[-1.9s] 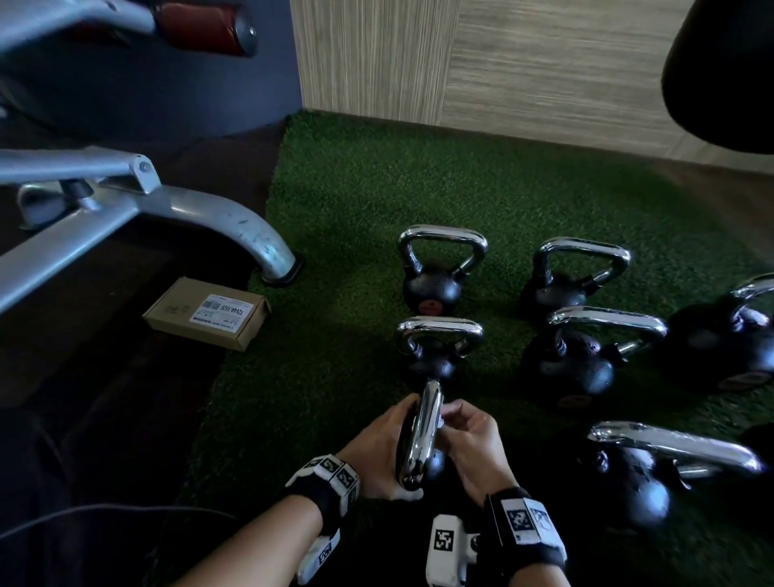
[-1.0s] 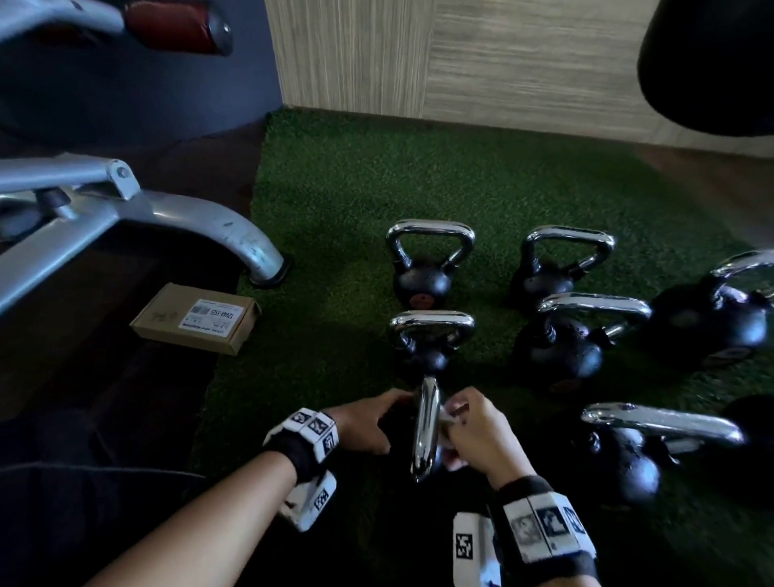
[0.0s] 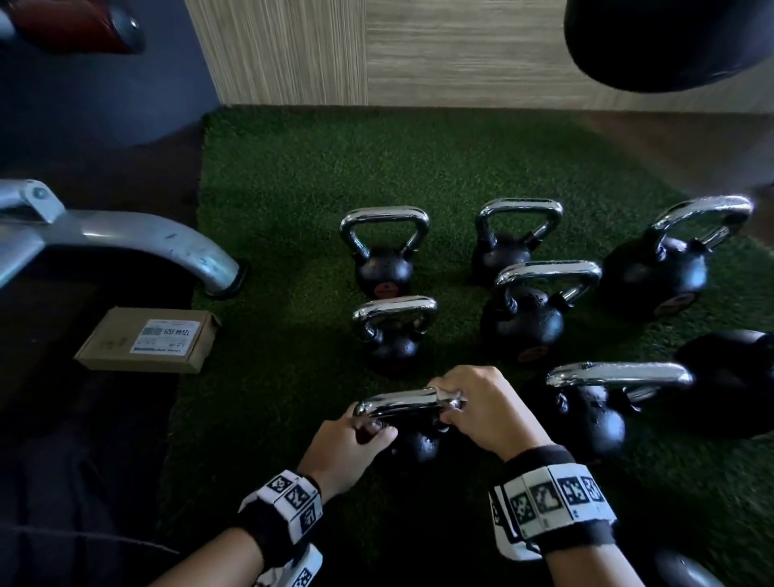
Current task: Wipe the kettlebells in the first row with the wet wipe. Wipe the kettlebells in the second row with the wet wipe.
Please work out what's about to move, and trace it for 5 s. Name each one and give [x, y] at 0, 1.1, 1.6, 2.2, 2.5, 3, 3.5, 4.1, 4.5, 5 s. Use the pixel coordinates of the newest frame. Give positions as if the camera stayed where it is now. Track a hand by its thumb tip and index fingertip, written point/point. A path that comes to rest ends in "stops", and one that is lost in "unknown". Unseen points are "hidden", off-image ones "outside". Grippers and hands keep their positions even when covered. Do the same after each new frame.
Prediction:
white wet wipe: [452, 398] [430, 282] [397, 287] [421, 299] [432, 309] [430, 330] [449, 295] [379, 284] [388, 281] [388, 299]
black kettlebell with chrome handle: [394, 332] [384, 319] [386, 315] [387, 312] [384, 307] [382, 301] [382, 296] [382, 296] [382, 296] [392, 305]
left hand: [394, 427]/[383, 420] [394, 347]/[381, 335] [392, 328]/[386, 337] [389, 333]/[386, 338] [386, 332]/[385, 336] [387, 330]/[388, 334] [337, 332]/[341, 315] [375, 269]/[391, 279] [387, 281]/[393, 273] [376, 301]/[388, 296]
right hand: [442, 420]/[430, 388] [432, 289]/[419, 269] [399, 286]/[393, 278] [419, 296]/[416, 289] [434, 308]/[426, 303] [429, 341]/[430, 323] [448, 303]/[445, 290] [382, 283]/[387, 275] [446, 324]/[437, 305] [408, 351]/[416, 336]

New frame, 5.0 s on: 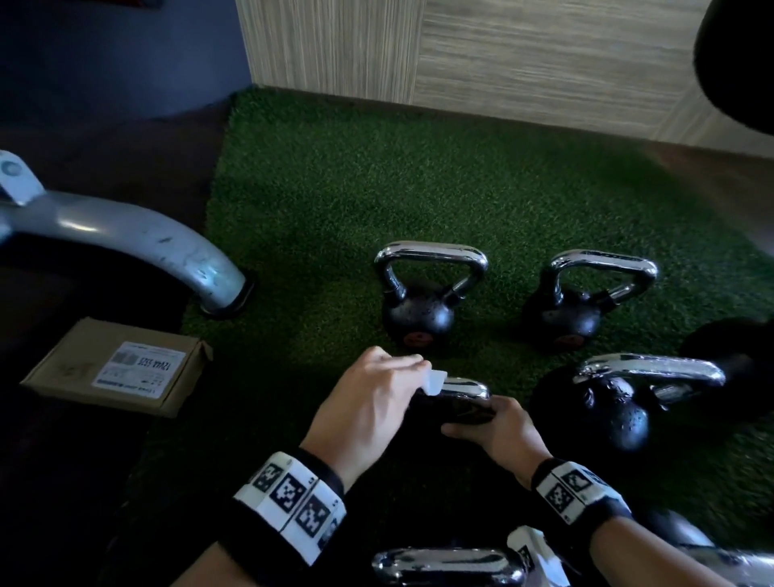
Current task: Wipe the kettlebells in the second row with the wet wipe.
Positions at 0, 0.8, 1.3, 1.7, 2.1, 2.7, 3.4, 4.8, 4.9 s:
white wet wipe: [433, 381] [380, 406] [391, 368] [401, 368] [407, 356] [420, 367] [423, 434] [456, 338] [465, 341]
black kettlebell with chrome handle: [445, 405] [433, 410] [423, 397] [418, 396] [420, 393] [425, 402] [425, 397] stops
left hand: [416, 382]/[432, 375] [380, 410]/[385, 402] [395, 366]/[388, 364] [400, 368]/[404, 365] [406, 359]/[405, 350] [418, 378]/[413, 370] [424, 448]/[425, 441] [410, 452]/[395, 359] [436, 487]/[399, 365]
right hand: [441, 434]/[453, 414] [442, 432]/[456, 415] [462, 445]/[448, 435] [428, 415]/[422, 395] [422, 417]/[422, 394] [423, 415]/[424, 397] [425, 420]/[425, 395] [446, 344]/[455, 328] [457, 348]/[466, 334]

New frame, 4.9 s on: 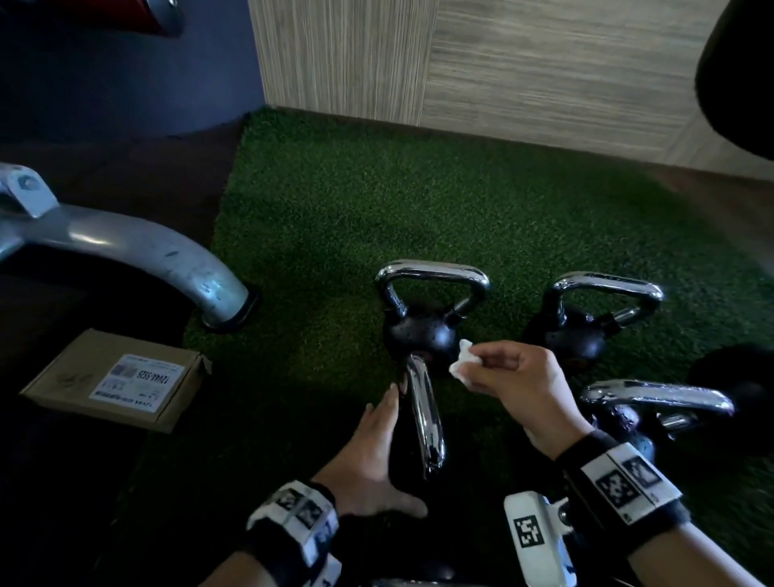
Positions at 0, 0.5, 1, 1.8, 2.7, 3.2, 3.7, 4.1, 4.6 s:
white wet wipe: [464, 362] [429, 383] [433, 371] [406, 398] hidden hidden [426, 389] [428, 383] [403, 367]
black kettlebell with chrome handle: [420, 419] [411, 417] [411, 414] [402, 398] [412, 403] [408, 403] [410, 404] stops
left hand: [432, 515]/[398, 385] [417, 461]/[410, 378] [428, 463]/[403, 370] [424, 448]/[415, 383] [419, 455]/[423, 383] [422, 461]/[420, 377] [421, 457]/[427, 391] [420, 458]/[429, 374] [426, 462]/[412, 376]
right hand: [456, 370]/[466, 355] [418, 393]/[423, 378] [423, 378]/[426, 360] [405, 402]/[407, 385] [417, 422]/[422, 416] [416, 429]/[411, 420] [423, 407]/[417, 391] [420, 402]/[435, 390] [424, 375]/[427, 368]

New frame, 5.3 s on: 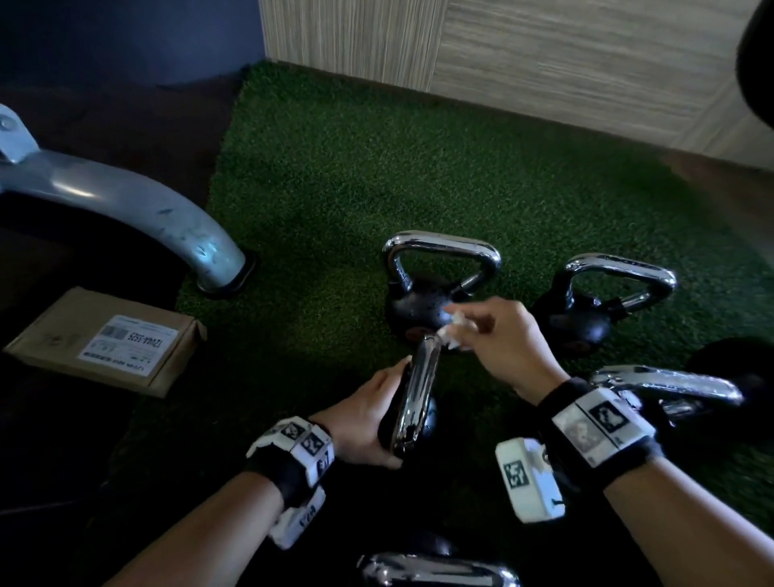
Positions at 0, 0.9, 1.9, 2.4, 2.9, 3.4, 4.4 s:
white wet wipe: [456, 329] [479, 383] [499, 264] [466, 235] [468, 241] [490, 249] [462, 252]
black kettlebell with chrome handle: [432, 287] [432, 287] [432, 287] [429, 288] [429, 289] [432, 289] [432, 252]
left hand: [405, 464]/[408, 360] [394, 389]/[402, 354] [384, 295]/[379, 264] [415, 307]/[403, 276] [413, 308]/[402, 275] [415, 307]/[401, 273] [411, 220]/[415, 215]
right hand: [448, 326]/[446, 308] [460, 407]/[471, 394] [493, 259]/[488, 240] [468, 228]/[465, 215] [472, 246]/[461, 231] [495, 248]/[492, 235] [466, 256]/[470, 242]

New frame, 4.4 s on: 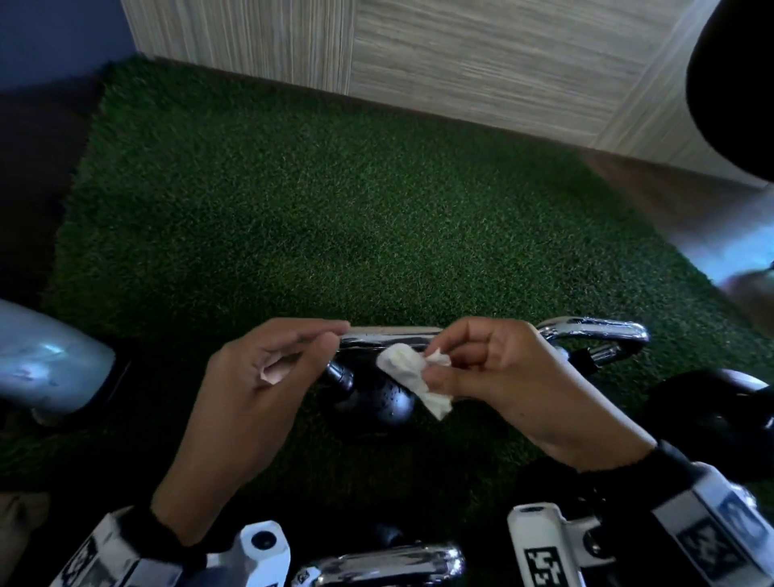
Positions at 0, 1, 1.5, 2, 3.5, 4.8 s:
white wet wipe: [417, 375] [395, 335] [386, 342] [297, 365] [359, 336] [372, 330]
black kettlebell with chrome handle: [375, 379] [395, 377] [394, 376] [379, 373] stops
left hand: [339, 342]/[344, 328] [395, 336]/[398, 317] [384, 347]/[394, 332] [294, 351]/[304, 339] [356, 346]/[354, 316] [379, 336]/[381, 318]
right hand: [424, 381]/[427, 360] [410, 408]/[413, 367] [396, 387]/[410, 365] [396, 387]/[410, 362] [425, 408]/[402, 402] [385, 407]/[381, 364]

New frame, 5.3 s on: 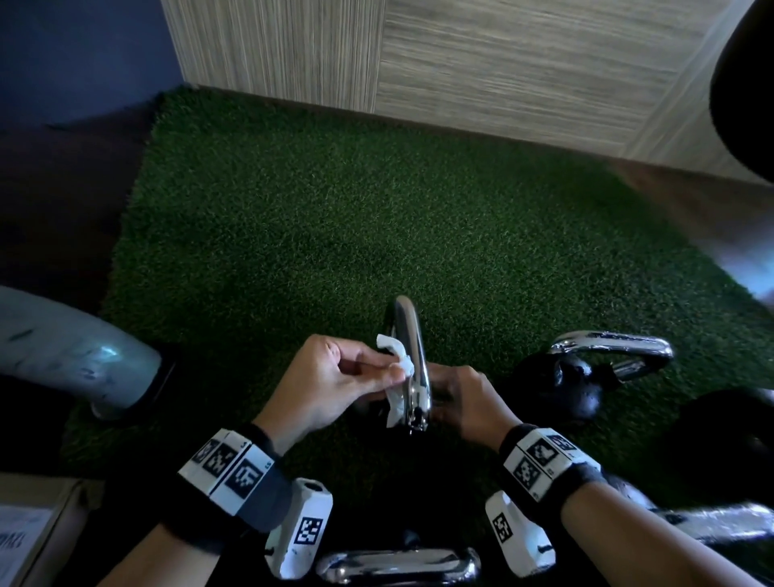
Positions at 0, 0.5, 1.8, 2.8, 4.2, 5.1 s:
white wet wipe: [397, 376] [390, 401] [420, 337] [385, 329] [394, 301] [373, 393]
black kettlebell with chrome handle: [402, 374] [400, 370] [401, 388] [397, 375] [388, 363] [376, 349]
left hand: [399, 381]/[397, 368] [395, 425]/[398, 417] [353, 378]/[353, 328] [408, 422]/[385, 344] [401, 407]/[381, 340] [390, 403]/[381, 371]
right hand: [412, 415]/[403, 371] [411, 418]/[407, 375] [458, 362]/[418, 321] [407, 334]/[406, 329] [412, 310]/[395, 294] [387, 381]/[379, 370]

